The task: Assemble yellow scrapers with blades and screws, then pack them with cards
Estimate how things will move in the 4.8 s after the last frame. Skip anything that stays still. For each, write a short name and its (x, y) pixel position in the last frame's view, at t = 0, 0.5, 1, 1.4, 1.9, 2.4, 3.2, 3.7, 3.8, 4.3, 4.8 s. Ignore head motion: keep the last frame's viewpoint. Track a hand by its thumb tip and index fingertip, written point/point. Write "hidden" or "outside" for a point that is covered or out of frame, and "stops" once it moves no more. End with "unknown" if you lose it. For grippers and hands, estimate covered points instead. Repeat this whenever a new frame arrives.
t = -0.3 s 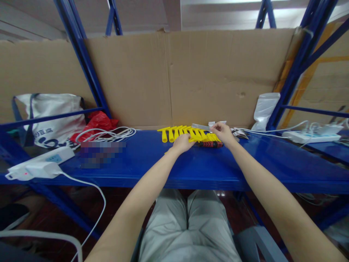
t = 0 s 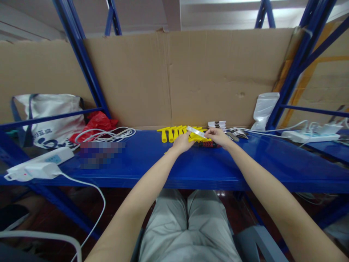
yellow scraper handle: (192, 139) (193, 138) (181, 145) stops
left hand: (194, 141)/(191, 132) (194, 141)/(196, 132) (195, 142)/(201, 135) stops

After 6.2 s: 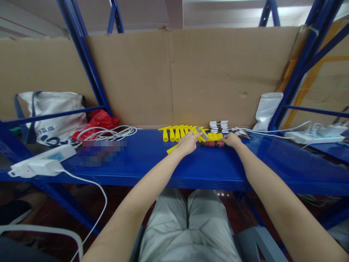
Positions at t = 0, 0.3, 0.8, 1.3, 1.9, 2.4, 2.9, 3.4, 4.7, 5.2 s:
small yellow clamp plate: (221, 137) (221, 137) (221, 137) (225, 132) (218, 131) (205, 135) (204, 136) (203, 135) (205, 141) (205, 141)
right hand: (221, 139)/(223, 142) (221, 138)/(223, 142) (224, 139)/(224, 140) (228, 132)/(228, 133) (216, 131)/(215, 129) (200, 133)/(206, 137) (201, 135)/(208, 135) (206, 130)/(205, 132) (231, 140)/(225, 136) (229, 139)/(226, 137)

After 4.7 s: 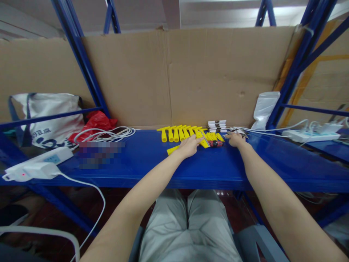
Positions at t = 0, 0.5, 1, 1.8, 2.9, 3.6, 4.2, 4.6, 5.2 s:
left hand: (198, 144)/(203, 138) (199, 144)/(204, 137) (199, 144)/(204, 137) (201, 145)/(208, 141) (197, 140)/(200, 135) (196, 142)/(198, 133) stops
right hand: (230, 140)/(224, 136) (227, 139)/(225, 136) (226, 140)/(226, 136) (203, 134)/(205, 137) (202, 135)/(203, 137) unknown

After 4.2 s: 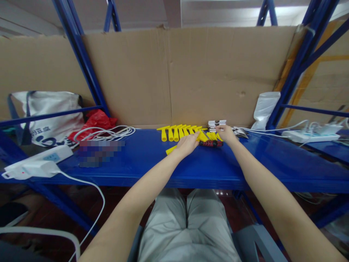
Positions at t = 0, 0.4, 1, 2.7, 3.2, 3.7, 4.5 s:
metal scraper blade: hidden hidden hidden hidden (189, 120) (192, 123) (196, 128)
small yellow clamp plate: (202, 135) (202, 136) (203, 136) (201, 132) (188, 123) (194, 132) (196, 132)
left hand: (197, 141)/(199, 132) (197, 141)/(198, 132) (197, 141)/(199, 132) (196, 138)/(197, 128) (190, 130)/(189, 129) (194, 137)/(194, 135) (197, 139)/(197, 138)
right hand: (216, 129)/(212, 129) (232, 138)/(228, 138) (230, 139)/(227, 137) unknown

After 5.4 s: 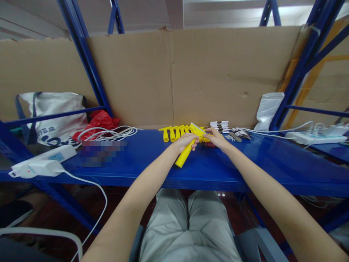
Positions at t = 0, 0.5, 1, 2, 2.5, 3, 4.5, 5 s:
small yellow clamp plate: (197, 132) (192, 131) (187, 130) stops
red and black screwdriver: (210, 144) (211, 144) (213, 140) (212, 158) (211, 143) (210, 133) (217, 126) (217, 123)
left hand: (199, 137)/(199, 137) (193, 136)/(193, 135) stops
right hand: (202, 134)/(204, 130) (214, 148)/(216, 143) (217, 132)/(219, 134) (205, 159)/(203, 152) (218, 148)/(218, 147) (212, 130)/(216, 133) (233, 114)/(229, 116) (229, 113)/(228, 118)

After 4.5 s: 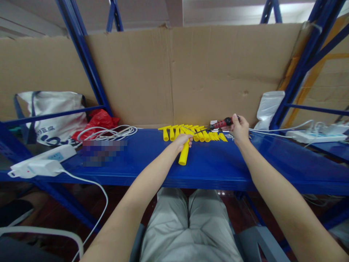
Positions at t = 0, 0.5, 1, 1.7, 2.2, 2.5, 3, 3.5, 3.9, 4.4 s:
right hand: (233, 112)/(229, 115) (230, 112)/(228, 116) (231, 112)/(232, 117) (231, 113)/(235, 120) (230, 112)/(234, 119) (230, 112)/(233, 120) (228, 114)/(234, 121) (229, 113)/(231, 119) (228, 114)/(234, 121) (230, 112)/(232, 119)

